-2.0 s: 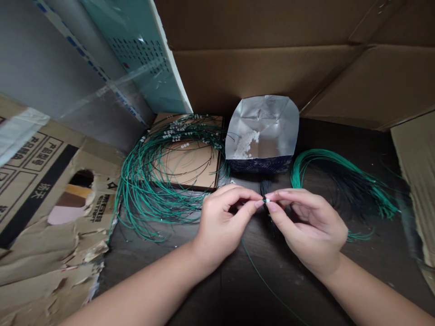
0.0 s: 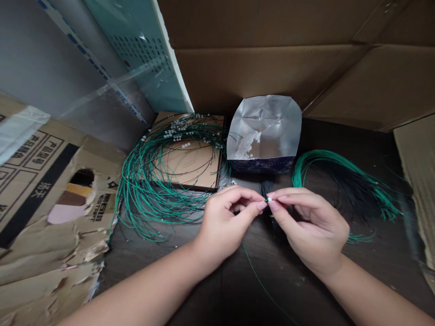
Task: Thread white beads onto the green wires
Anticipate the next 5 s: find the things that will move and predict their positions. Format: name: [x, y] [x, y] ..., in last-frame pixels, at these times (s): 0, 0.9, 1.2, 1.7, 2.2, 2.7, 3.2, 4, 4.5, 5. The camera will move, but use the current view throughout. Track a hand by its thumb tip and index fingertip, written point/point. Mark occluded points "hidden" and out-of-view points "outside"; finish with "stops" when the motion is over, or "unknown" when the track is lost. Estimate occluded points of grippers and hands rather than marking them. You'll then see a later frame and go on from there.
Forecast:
green and black wire pair: [255, 271] [254, 272] [254, 271] [253, 271] [255, 271] [255, 271] [252, 274] [256, 281] [265, 278] [267, 275]
left hand: [265, 203]/[265, 206] [265, 202]/[264, 205] [264, 202]/[264, 206] [265, 202]/[264, 205] [265, 202]/[264, 204] [263, 199]/[266, 195] [261, 200]/[263, 201] [271, 200]/[258, 197] [270, 199]/[254, 194] [273, 200]/[258, 196]
right hand: [270, 206]/[275, 203] [269, 207]/[275, 202] [269, 206]/[276, 201] [268, 207]/[275, 200] [267, 206]/[273, 197] [265, 200]/[264, 195] [267, 198]/[264, 205] [269, 199]/[268, 202] [273, 195]/[269, 191] [267, 206]/[264, 216]

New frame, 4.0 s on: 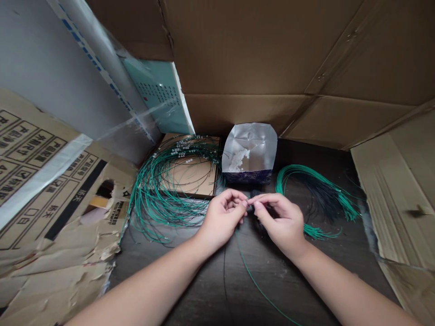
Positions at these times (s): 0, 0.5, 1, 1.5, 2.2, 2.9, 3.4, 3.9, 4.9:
green and black wire pair: [246, 266] [252, 263] [253, 259] [254, 259] [258, 258] [257, 257] [258, 256] [257, 254] [253, 256]
left hand: [256, 202]/[247, 202] [255, 201]/[244, 199] [256, 201]/[247, 201] [253, 198]/[245, 197] [255, 204]/[252, 205] [255, 201]/[249, 201] [251, 197]/[246, 197] [250, 196]/[246, 196] [253, 202]/[249, 201]
right hand: [255, 203]/[254, 204] [258, 200]/[255, 196] [254, 208]/[251, 216] [254, 205]/[249, 209] [257, 210]/[258, 220] [255, 206]/[256, 214] [259, 202]/[248, 194] [254, 203]/[253, 207] [255, 207]/[256, 214]

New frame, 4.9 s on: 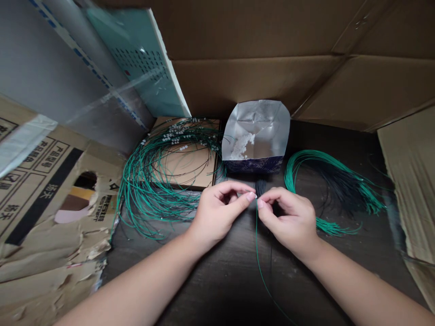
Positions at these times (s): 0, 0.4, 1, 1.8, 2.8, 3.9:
left hand: [258, 195]/[253, 194] [258, 196]/[255, 193] [257, 197]/[255, 194] [257, 197]/[255, 194] [266, 201]/[257, 199] [264, 202]/[256, 198]
right hand: [260, 201]/[262, 209] [261, 201]/[263, 210] [261, 201]/[263, 210] [260, 203]/[263, 212] [264, 205]/[269, 216] [262, 203]/[263, 211]

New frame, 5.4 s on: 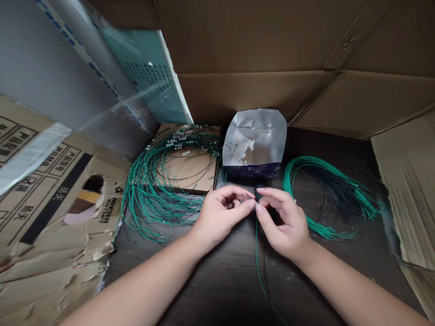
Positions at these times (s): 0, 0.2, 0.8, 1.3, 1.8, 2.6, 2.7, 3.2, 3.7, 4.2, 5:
green and black wire pair: [257, 261] [257, 263] [265, 289] [261, 302] [261, 298] [263, 298] [264, 298] [265, 299] [254, 293] [251, 287] [253, 282]
small white bead: hidden hidden [252, 200] [262, 233] [259, 237] hidden hidden hidden [254, 239] stops
left hand: [257, 204]/[254, 200] [255, 201]/[253, 200] [254, 196]/[248, 196] [271, 218]/[259, 211] [272, 220]/[261, 212] [274, 222]/[257, 215] [271, 218]/[257, 216] [262, 210]/[265, 213] [262, 213]/[264, 210] [257, 205]/[261, 208] [254, 196]/[254, 210]
right hand: [257, 207]/[256, 191] [255, 205]/[253, 203] [261, 223]/[264, 229] [256, 223]/[264, 225] [255, 223]/[262, 226] [252, 227]/[260, 230] [253, 226]/[260, 230] [250, 232]/[261, 233] [291, 185]/[291, 195] [237, 162]/[241, 157] [269, 188]/[265, 192]

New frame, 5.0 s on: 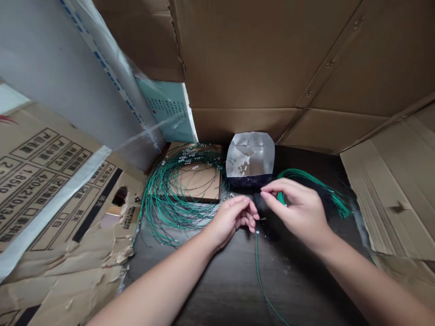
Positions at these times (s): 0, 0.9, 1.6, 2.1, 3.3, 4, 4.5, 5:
green and black wire pair: [258, 266] [252, 254] [252, 255] stops
small white bead: [258, 232] [248, 234] [247, 234] [247, 234] [247, 233] [245, 235] [246, 237] [248, 239]
left hand: [255, 198]/[255, 212] [259, 210]/[251, 223] [260, 212]/[252, 224] [259, 211]/[253, 223] [262, 202]/[258, 215] [266, 206]/[259, 215] [259, 203]/[263, 215] [267, 207]/[263, 213]
right hand: [265, 192]/[262, 195] [261, 210]/[261, 204] [262, 211]/[257, 210] [261, 212]/[262, 207] [261, 211]/[263, 208] [261, 210]/[259, 208] [264, 208]/[263, 207] [265, 207]/[264, 206]

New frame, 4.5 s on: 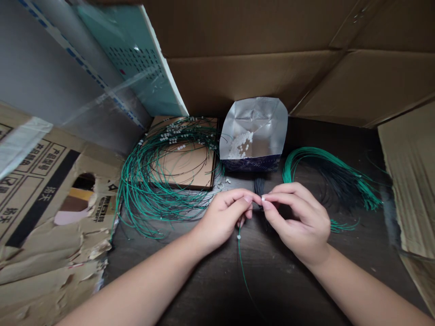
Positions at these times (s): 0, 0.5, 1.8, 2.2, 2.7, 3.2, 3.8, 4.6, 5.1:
left hand: [259, 195]/[263, 208] [269, 202]/[263, 206] [268, 200]/[256, 207] [268, 199]/[256, 208] [264, 201]/[256, 208] [262, 207]/[255, 211] [257, 212]/[255, 214] stops
right hand: [265, 200]/[263, 201] [267, 198]/[265, 198] [265, 202]/[264, 202] [265, 201]/[264, 202] [264, 202]/[264, 204] [263, 203]/[263, 208] stops

